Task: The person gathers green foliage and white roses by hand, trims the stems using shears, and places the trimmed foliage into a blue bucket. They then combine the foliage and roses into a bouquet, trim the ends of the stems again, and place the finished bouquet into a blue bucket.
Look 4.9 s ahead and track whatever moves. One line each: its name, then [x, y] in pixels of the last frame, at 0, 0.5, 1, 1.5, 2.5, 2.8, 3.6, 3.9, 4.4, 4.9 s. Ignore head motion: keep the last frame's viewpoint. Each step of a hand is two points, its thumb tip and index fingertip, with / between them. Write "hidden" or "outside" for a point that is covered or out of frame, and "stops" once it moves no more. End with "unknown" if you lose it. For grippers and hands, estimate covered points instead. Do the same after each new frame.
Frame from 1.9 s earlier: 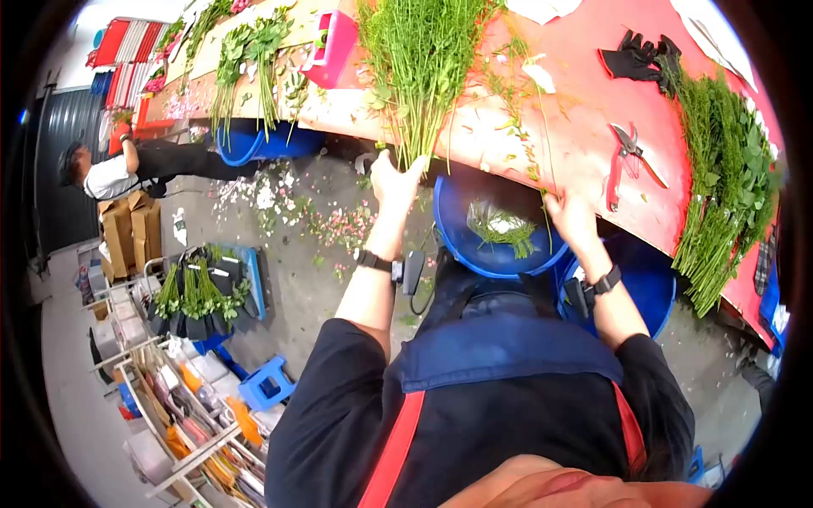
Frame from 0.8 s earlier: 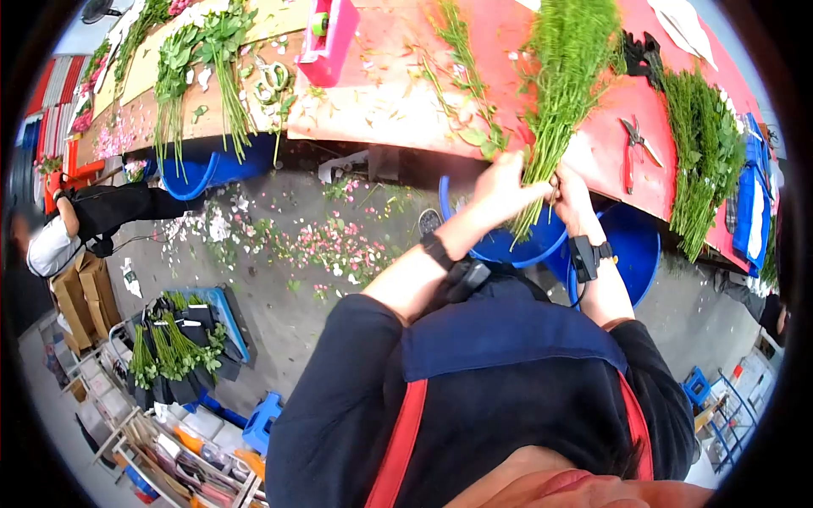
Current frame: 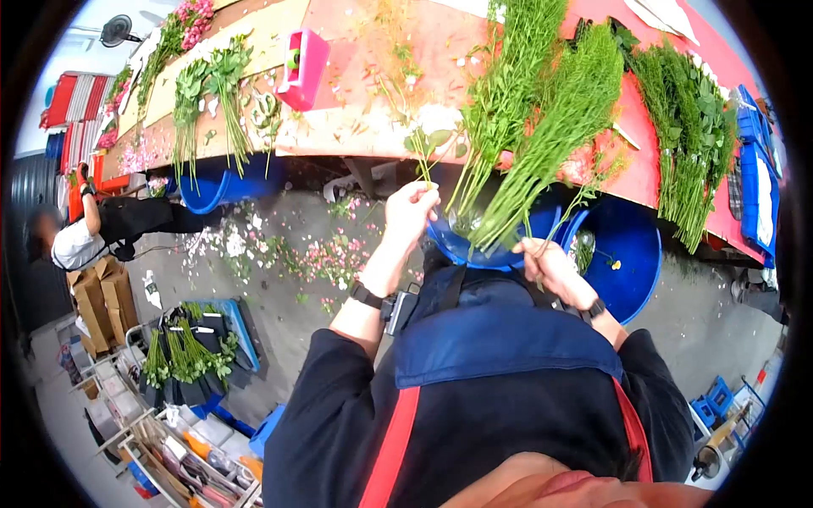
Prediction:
yellowish feathery sprig: [404, 89] [387, 82] [416, 104] [397, 111] [354, 37] [353, 55] stops
thin green foliage stem: [578, 201] [611, 275] hidden hidden hidden hidden hidden hidden hidden hidden
left hand: [438, 193]/[438, 188] [424, 188]/[425, 185] [386, 199]/[392, 203] [365, 188]/[389, 180] [352, 104]/[347, 106] [407, 126]/[407, 125] [509, 183]/[514, 187] [518, 187]/[523, 191] [544, 201]/[547, 205] [540, 154]/[546, 159]
right hand: [530, 240]/[525, 251] [608, 389]/[589, 408] [388, 162]/[384, 177] [360, 215]/[358, 228] [532, 186]/[531, 215] [543, 194]/[538, 199] [543, 225]/[543, 229] [538, 222]/[540, 226] [534, 243]/[540, 245] [547, 233]/[549, 233]

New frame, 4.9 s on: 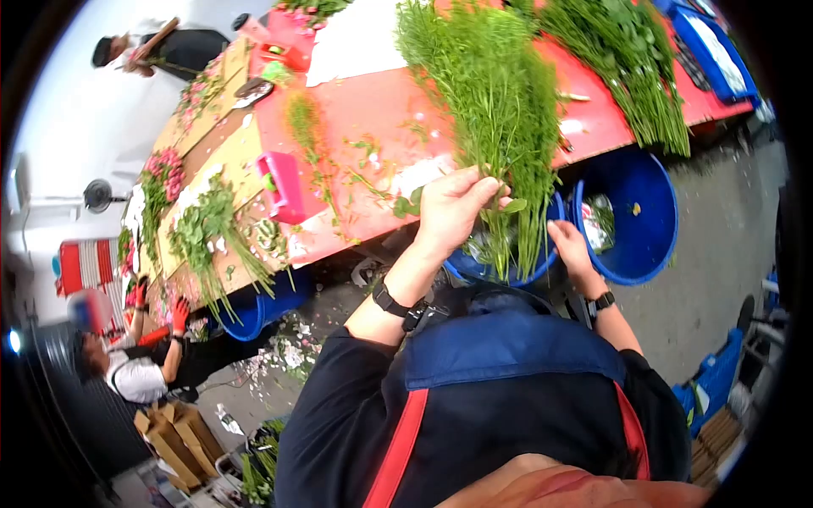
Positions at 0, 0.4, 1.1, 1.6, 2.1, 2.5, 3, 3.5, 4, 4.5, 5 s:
green feathery sprig: [476, 114] [354, 67] [252, 105] [259, 97] [183, 149] [217, 170] [367, 174] [378, 172] [389, 161] [387, 132] [379, 139]
yellow-green feathery sprig: hidden hidden [235, 110] [222, 126] [164, 175] [188, 197] [327, 196] [327, 199] [327, 188] [310, 174] [298, 165]
left hand: [489, 176]/[496, 177] [246, 153]/[252, 151] [257, 169]/[259, 171] [253, 198]/[258, 197] [192, 229]/[196, 228] [243, 207]/[246, 205] [387, 232]/[397, 227] [382, 231]/[389, 228] [389, 226]/[395, 216] [355, 206]/[358, 202] [316, 187]/[317, 187]
right hand: [548, 226]/[551, 224] [531, 226]/[529, 228] [496, 148]/[499, 139] [349, 72]/[351, 63] [383, 68]/[389, 62] [374, 147]/[377, 144] [393, 264]/[396, 274] [395, 263]/[394, 268] [404, 254]/[404, 259] [408, 240]/[408, 239] [405, 216]/[413, 225]

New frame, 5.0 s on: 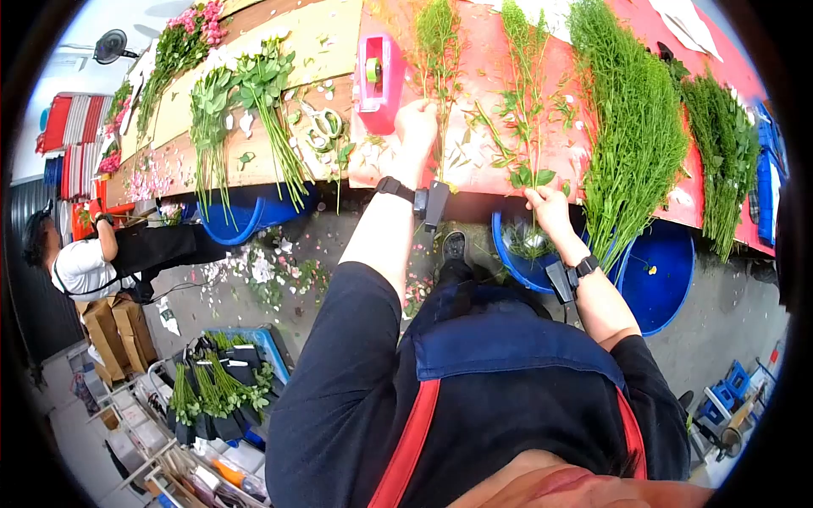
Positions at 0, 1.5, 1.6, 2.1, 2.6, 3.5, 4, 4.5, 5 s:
large bunch of feathery green foliage: [631, 133] [631, 133] [631, 133] [631, 133] [631, 133] [661, 219] [661, 244] [667, 221] [672, 203]
yellowish feathery sprig: [440, 76] [446, 112] [445, 116] [452, 94] [435, 90] [486, 102] stops
green feathery sprig: [526, 95] [544, 103] stops
yellow-green feathery sprig: [434, 70] [429, 100] [429, 105] [438, 85] [430, 88] [466, 96] stops
left hand: [435, 105]/[433, 105] [458, 141]/[454, 138] [460, 136]/[455, 133] [467, 136]/[465, 136] [445, 141]/[434, 137] [631, 232]/[631, 222] [628, 262]/[625, 256] [630, 267]/[631, 265] [632, 268]/[630, 269]
right hand: [527, 190]/[529, 203] [542, 184]/[540, 188] [543, 181]/[546, 177] [479, 218]/[479, 225] [575, 257]/[585, 242] [637, 256]/[622, 255] [623, 279]/[610, 274] [639, 274]/[632, 280] [608, 322]/[605, 326]

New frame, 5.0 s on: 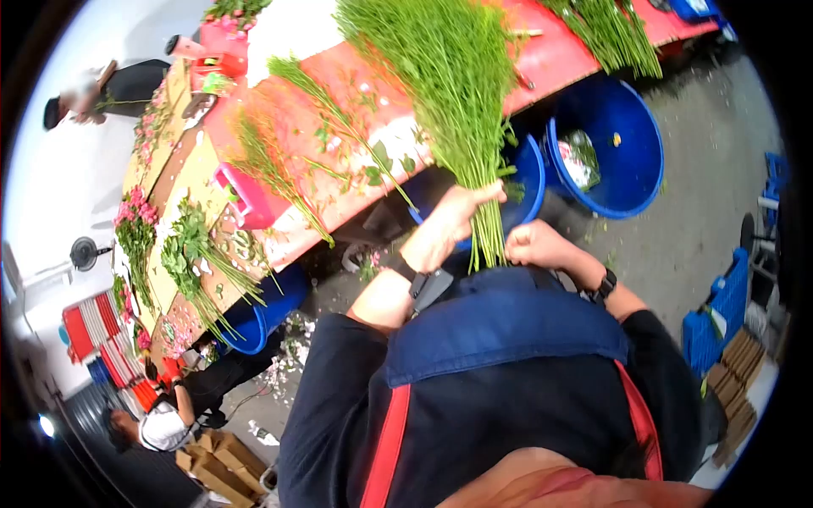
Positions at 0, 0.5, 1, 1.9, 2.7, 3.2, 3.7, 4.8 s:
large bunch of feathery green foliage: [451, 102] [470, 41] [221, 334] [214, 335] [181, 315] [181, 321] [323, 372] [663, 360]
left hand: [496, 185]/[500, 186] [520, 213]/[501, 192] [395, 291]/[390, 254] [248, 279]/[247, 277] [232, 287]/[226, 278] [247, 278]/[237, 271] [310, 330]/[323, 342] [632, 382]/[635, 357]
right hand: [508, 253]/[510, 258] [478, 192]/[467, 168] [414, 288]/[394, 264] [244, 213]/[253, 204] [231, 258]/[227, 250] [232, 286]/[234, 291] [345, 348]/[346, 325] [633, 390]/[654, 378]

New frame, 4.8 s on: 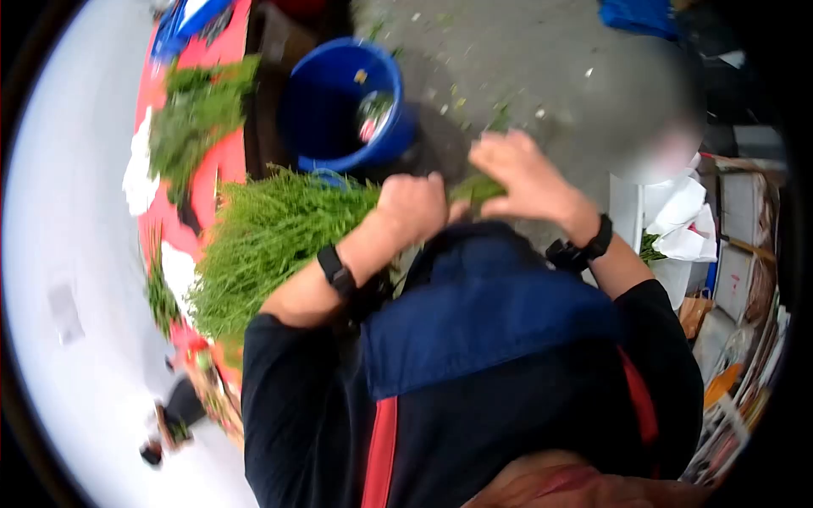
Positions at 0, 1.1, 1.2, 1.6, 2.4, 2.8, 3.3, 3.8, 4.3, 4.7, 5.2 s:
left hand: [466, 206]/[427, 196] [501, 57]/[491, 55] [504, 53]/[499, 56] [515, 162]/[500, 178] [402, 396]/[388, 399] [366, 426]/[367, 427] [347, 459]/[341, 460] [351, 470]/[339, 469] [338, 460]/[334, 458] [335, 438]/[334, 436] [316, 435]/[312, 434]
right hand: [491, 202]/[482, 162] outside [542, 12]/[544, 13] [494, 67]/[499, 64] [343, 301]/[345, 296] [303, 357]/[305, 353] [312, 414]/[314, 411] [327, 440]/[323, 434] [308, 451]/[308, 447] [299, 430]/[300, 425] [322, 448]/[323, 442]

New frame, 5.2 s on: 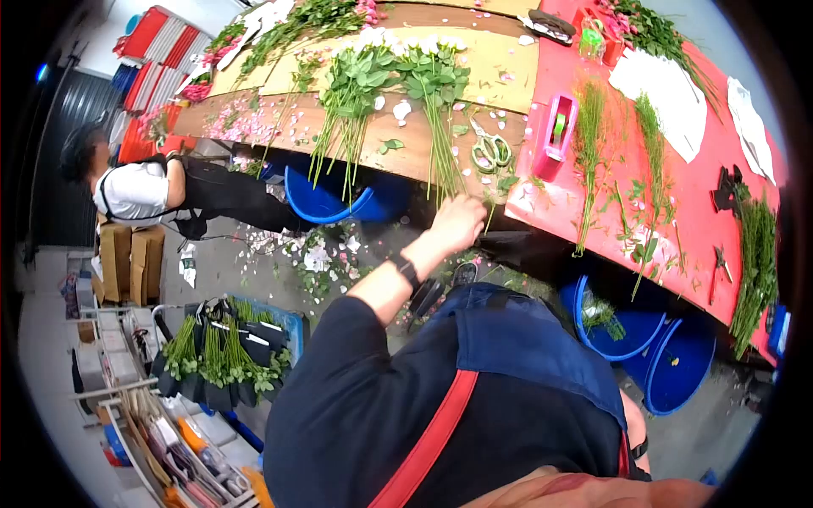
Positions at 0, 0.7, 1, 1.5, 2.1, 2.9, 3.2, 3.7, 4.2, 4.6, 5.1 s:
small bunch of white roses: [436, 102] [399, 99] [389, 107] [389, 109] [396, 97] [420, 85] [434, 100] [432, 98] [439, 97] [488, 96] [484, 102]
single white rose: hidden hidden hidden hidden hidden hidden hidden hidden [395, 86] [397, 91] [414, 72]
left hand: [480, 226]/[481, 215] [378, 184]/[376, 163] [374, 170]/[370, 159] [337, 133]/[318, 129] [358, 122]/[360, 119] [399, 99]/[405, 98] [411, 116]/[415, 116] [415, 118]/[422, 117] [413, 114]/[417, 123] [393, 108]/[387, 107] [419, 90]/[418, 91]
right hand: [574, 422]/[573, 413] [505, 378]/[504, 367] [525, 345]/[523, 334] [425, 156]/[428, 163] [377, 110]/[389, 116] [406, 106]/[402, 107] [419, 119]/[418, 123] [404, 130]/[404, 132] [415, 123]/[416, 121] [469, 111]/[468, 113] [472, 119]/[469, 120]

